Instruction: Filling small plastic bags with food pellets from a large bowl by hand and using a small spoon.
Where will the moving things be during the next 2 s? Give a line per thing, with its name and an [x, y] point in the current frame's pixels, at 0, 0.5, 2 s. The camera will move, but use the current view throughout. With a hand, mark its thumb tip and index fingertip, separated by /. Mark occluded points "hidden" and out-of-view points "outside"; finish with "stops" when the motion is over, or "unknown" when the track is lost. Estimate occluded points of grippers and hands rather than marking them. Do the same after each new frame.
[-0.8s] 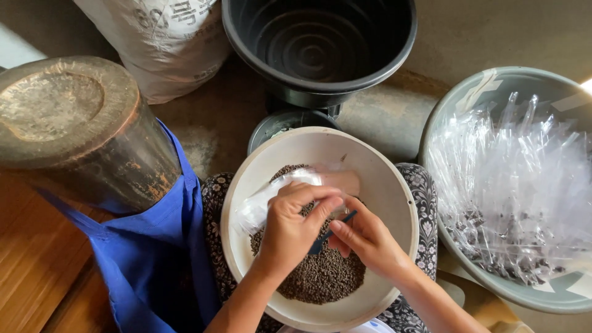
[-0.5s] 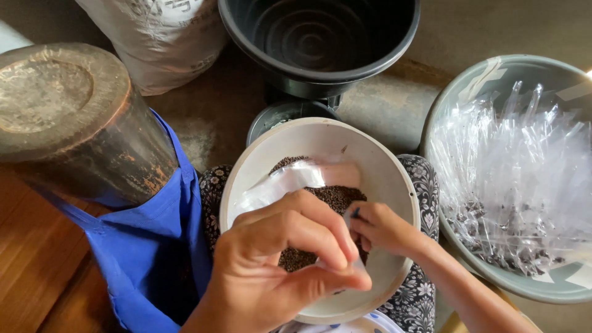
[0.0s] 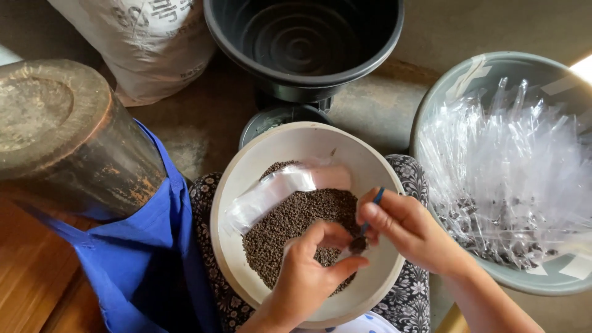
small clear plastic bag: [352, 247] [349, 219] [337, 202]
left hand: [364, 266]/[349, 244] [371, 233]/[358, 195] [327, 184]/[324, 190]
right hand: [374, 205]/[366, 222] [337, 239]/[332, 217] [346, 222]/[344, 222]

